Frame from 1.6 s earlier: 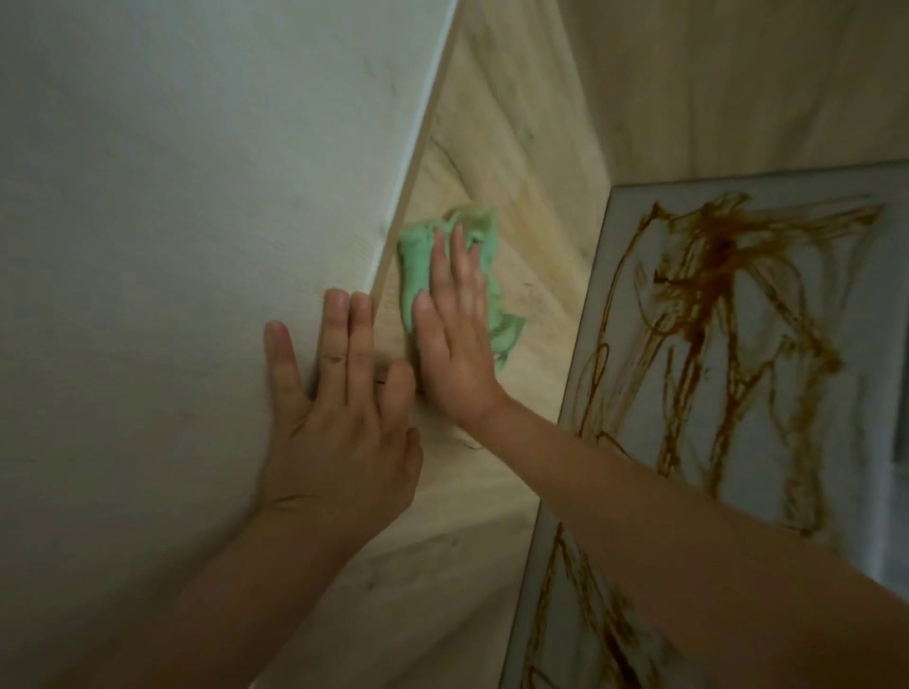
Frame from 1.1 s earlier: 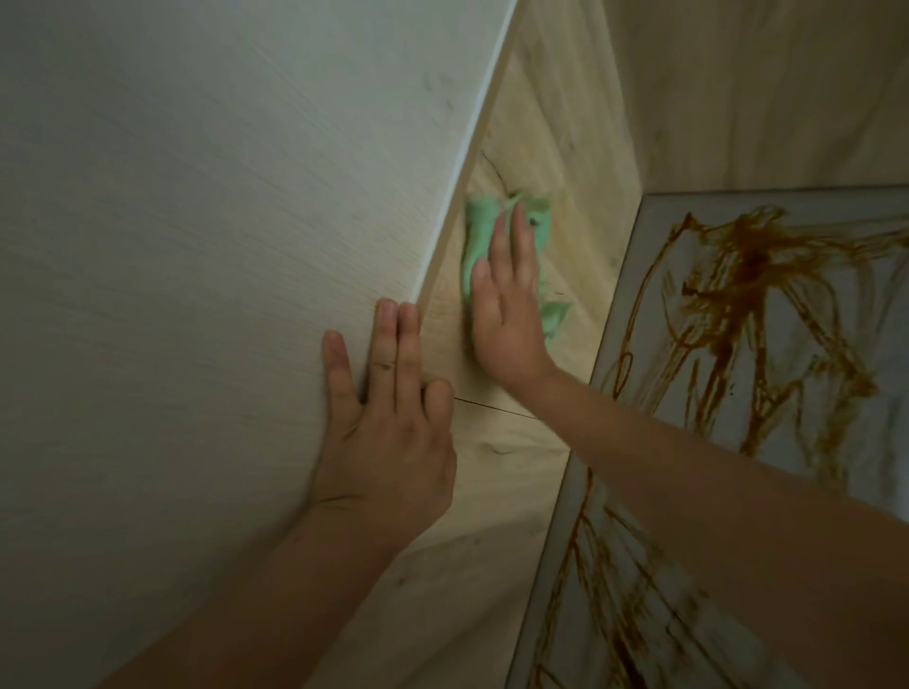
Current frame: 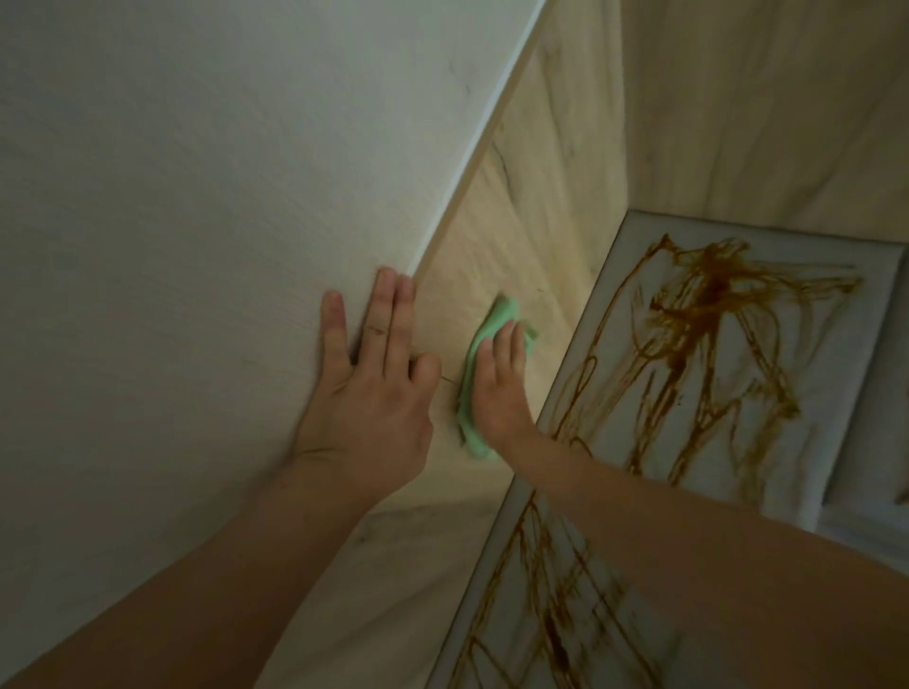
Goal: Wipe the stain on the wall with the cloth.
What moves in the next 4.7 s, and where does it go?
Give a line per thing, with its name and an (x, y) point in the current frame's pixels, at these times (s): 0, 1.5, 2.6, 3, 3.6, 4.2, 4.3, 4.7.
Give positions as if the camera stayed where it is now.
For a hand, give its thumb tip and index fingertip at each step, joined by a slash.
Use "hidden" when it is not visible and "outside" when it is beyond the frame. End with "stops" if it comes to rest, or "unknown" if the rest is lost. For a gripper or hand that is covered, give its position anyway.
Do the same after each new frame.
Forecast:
green cloth: (486, 362) (563, 249) (543, 266) (488, 184) (599, 302) (671, 269) (710, 245) (723, 203)
left hand: (413, 396)/(399, 381) (510, 244)/(523, 171) (505, 219)/(513, 142) (381, 349)/(371, 263) (414, 309)/(363, 325) (651, 224)/(651, 211) (677, 218)/(692, 198) (675, 244)/(669, 251)
right hand: (480, 337)/(496, 326) (562, 235)/(574, 227) (545, 237)/(567, 239) (485, 137)/(493, 141) (638, 32)/(488, 199) (715, 119)/(666, 168) (731, 84)/(672, 173) (743, 94)/(696, 152)

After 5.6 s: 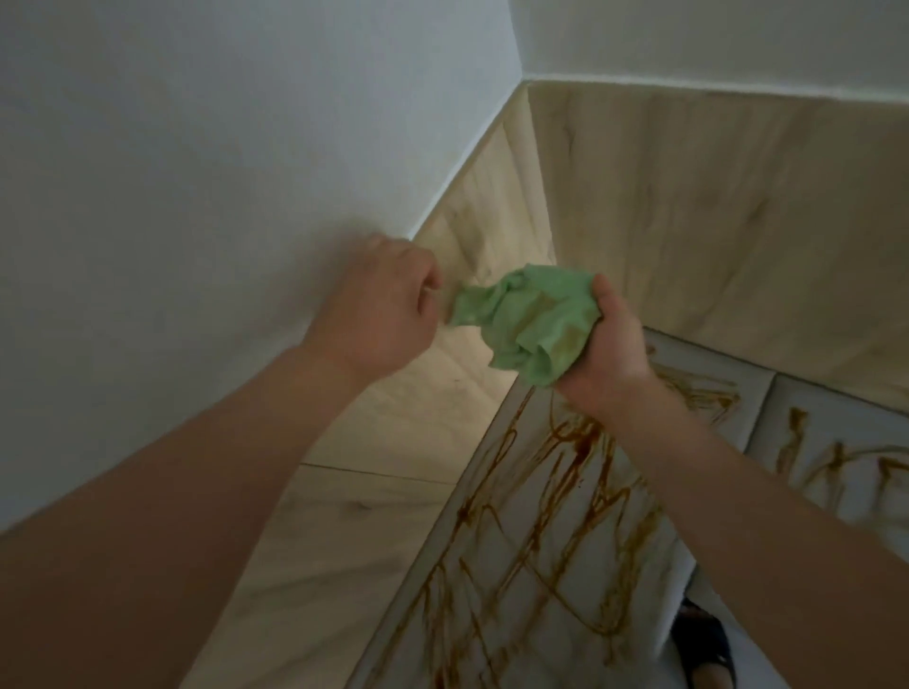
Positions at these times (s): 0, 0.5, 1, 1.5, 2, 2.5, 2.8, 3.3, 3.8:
green cloth: (535, 318) (458, 242) (427, 324) (516, 273) (537, 337) (532, 243) (518, 156) (547, 245) (536, 337)
left hand: (424, 290)/(430, 291) (404, 231)/(429, 179) (420, 223)/(437, 168) (456, 251)/(450, 170) (457, 250)/(451, 171) (460, 245)/(455, 166) (459, 243)/(458, 163) (459, 241)/(448, 166) (459, 243)/(449, 168)
right hand: (596, 279)/(540, 290) (434, 256)/(446, 227) (391, 341)/(424, 304) (496, 293)/(514, 270) (529, 345)/(536, 337) (525, 239)/(541, 227) (492, 172)/(512, 136) (537, 248)/(547, 236) (528, 340)/(538, 334)

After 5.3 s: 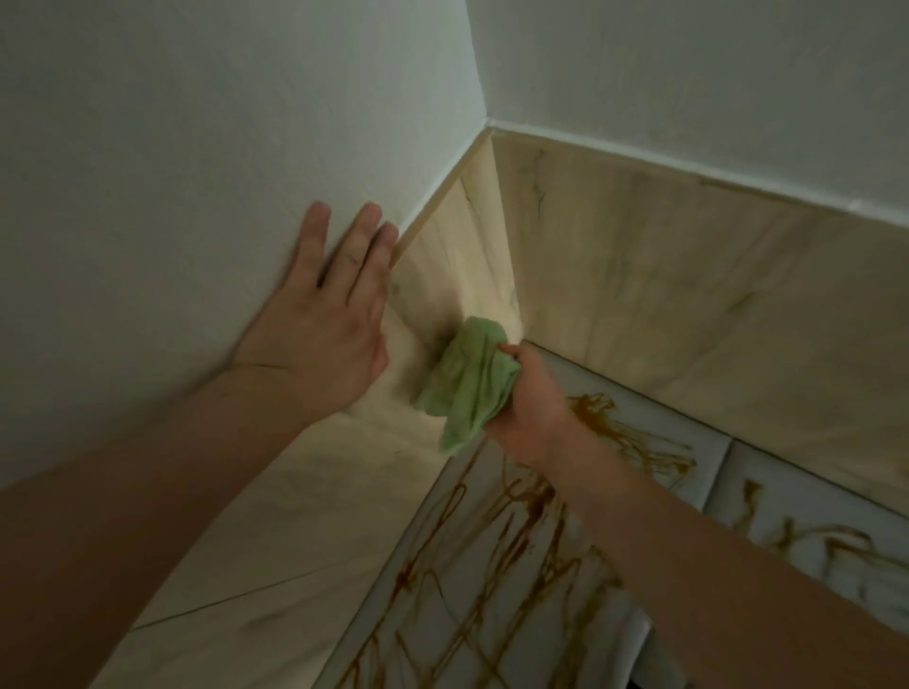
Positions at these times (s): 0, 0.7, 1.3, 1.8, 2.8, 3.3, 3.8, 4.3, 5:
green cloth: (472, 381) (623, 326) (531, 259) (524, 188) (734, 275) (632, 224) outside (879, 315) (520, 229)
left hand: (390, 328)/(379, 243) (580, 309)/(619, 305) (499, 260)/(505, 236) (572, 176)/(523, 167) (783, 275)/(768, 260) (686, 216)/(630, 198) outside outside/(902, 294) (557, 233)/(529, 217)
right hand: (497, 350)/(469, 354) (616, 276)/(616, 266) (662, 101)/(636, 83) (655, 94)/(592, 62) (654, 137)/(599, 95) (769, 153)/(718, 109) outside outside/(858, 181) (671, 232)/(619, 188)

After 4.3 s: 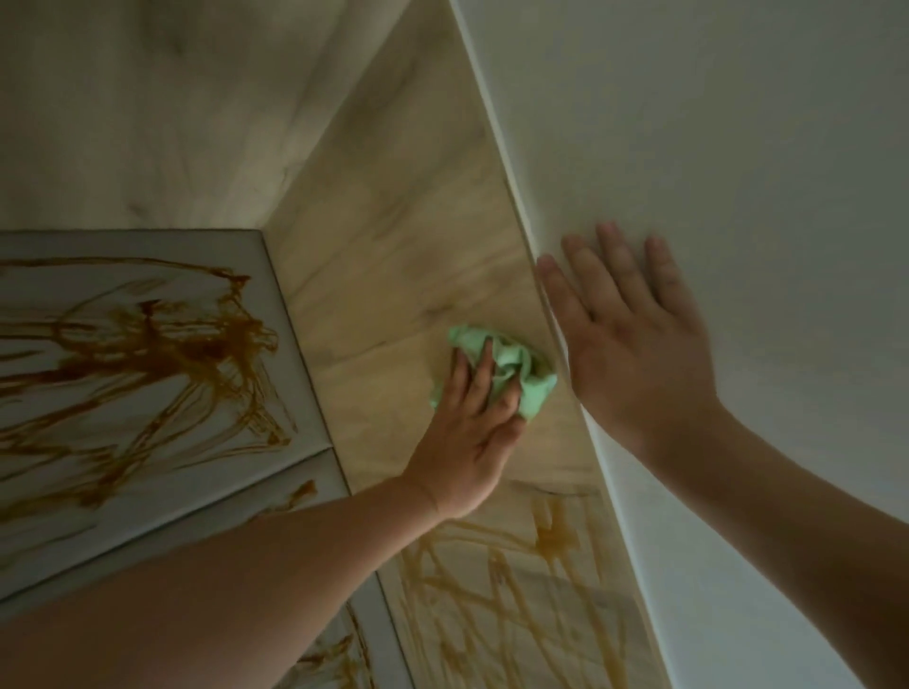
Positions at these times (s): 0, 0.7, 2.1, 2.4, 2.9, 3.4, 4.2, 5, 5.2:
green cloth: (497, 369) (370, 98) (268, 235) (281, 270) (397, 229) (326, 299) (308, 342) (383, 337) (446, 365)
left hand: (515, 415)/(517, 364) (391, 132)/(384, 106) (276, 234)/(293, 242) (292, 268)/(302, 277) (419, 254)/(409, 219) (365, 298)/(338, 293) (326, 334)/(323, 339) (405, 360)/(390, 342) (482, 380)/(467, 338)
right hand: (589, 297)/(568, 250) (461, 199)/(466, 126) (451, 199)/(452, 140) (450, 199)/(451, 141) (456, 188)/(452, 136) (445, 192)/(444, 137) (442, 201)/(447, 139) (446, 195)/(451, 142) (490, 294)/(482, 257)

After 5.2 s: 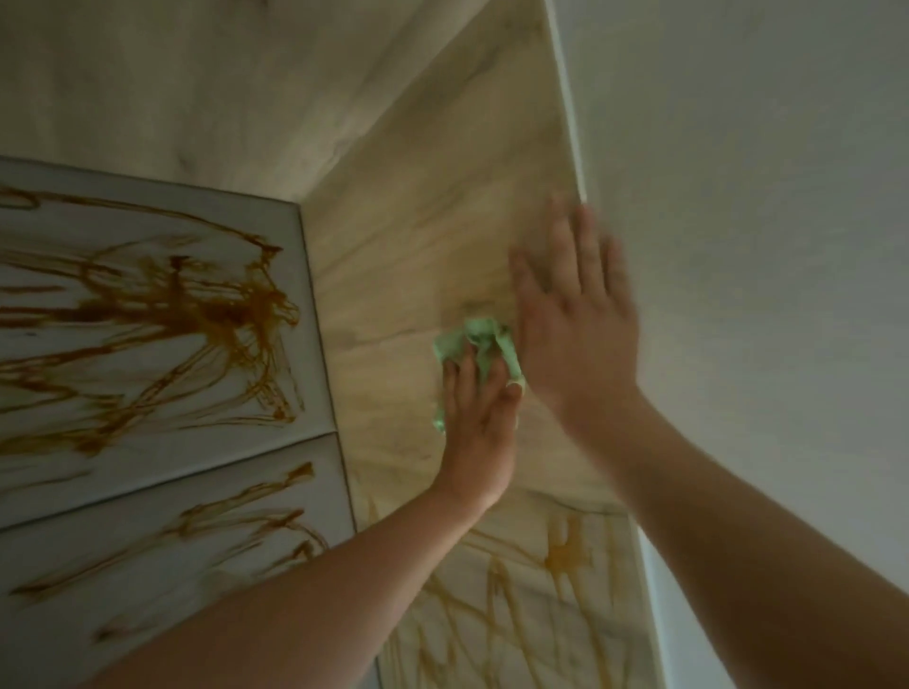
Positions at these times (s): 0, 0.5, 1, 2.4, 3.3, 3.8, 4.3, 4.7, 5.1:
green cloth: (477, 355) (381, 346) (374, 385) (327, 325) (335, 344) (471, 352) (539, 265) hidden hidden
left hand: (513, 376)/(502, 331) (404, 356)/(387, 338) (400, 390)/(377, 380) (340, 313)/(366, 330) (357, 338)/(360, 346) (494, 355)/(524, 367) (537, 183)/(608, 244) unknown
right hand: (537, 287)/(533, 248) (543, 329)/(531, 287) (542, 332)/(533, 293) (526, 367)/(518, 320) (529, 367)/(523, 323) (536, 380)/(535, 333) (651, 363)/(623, 305) unknown

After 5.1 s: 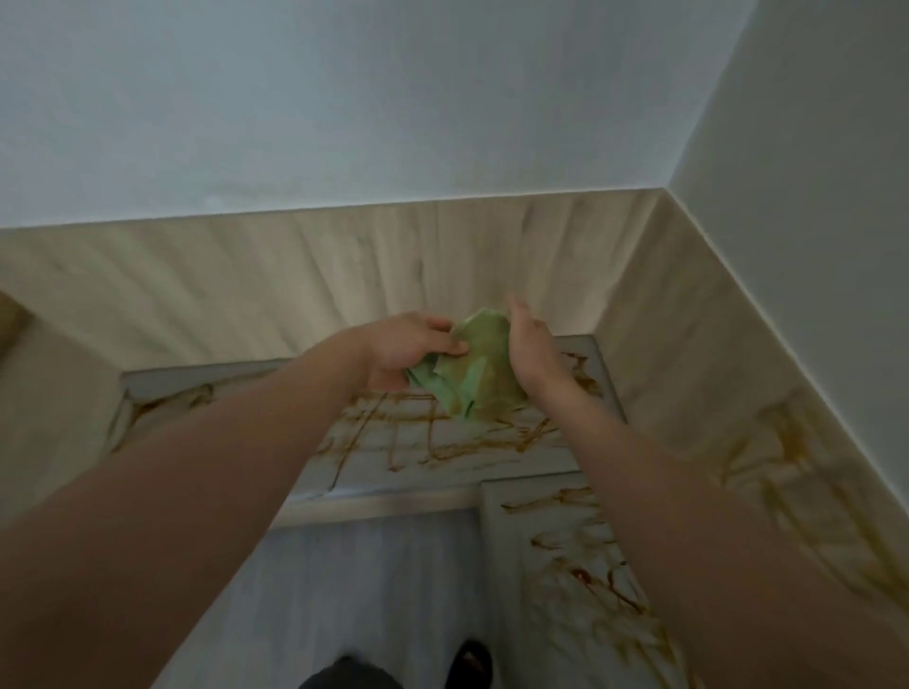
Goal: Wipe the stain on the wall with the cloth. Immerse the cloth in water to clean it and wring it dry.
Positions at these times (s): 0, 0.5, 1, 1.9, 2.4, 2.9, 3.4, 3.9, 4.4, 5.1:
green cloth: (469, 367) (54, 644) outside hidden hidden hidden outside outside outside outside
left hand: (465, 351)/(474, 354) (1, 586)/(68, 584) outside unknown
right hand: (513, 295)/(480, 337) (53, 591)/(81, 583) outside unknown

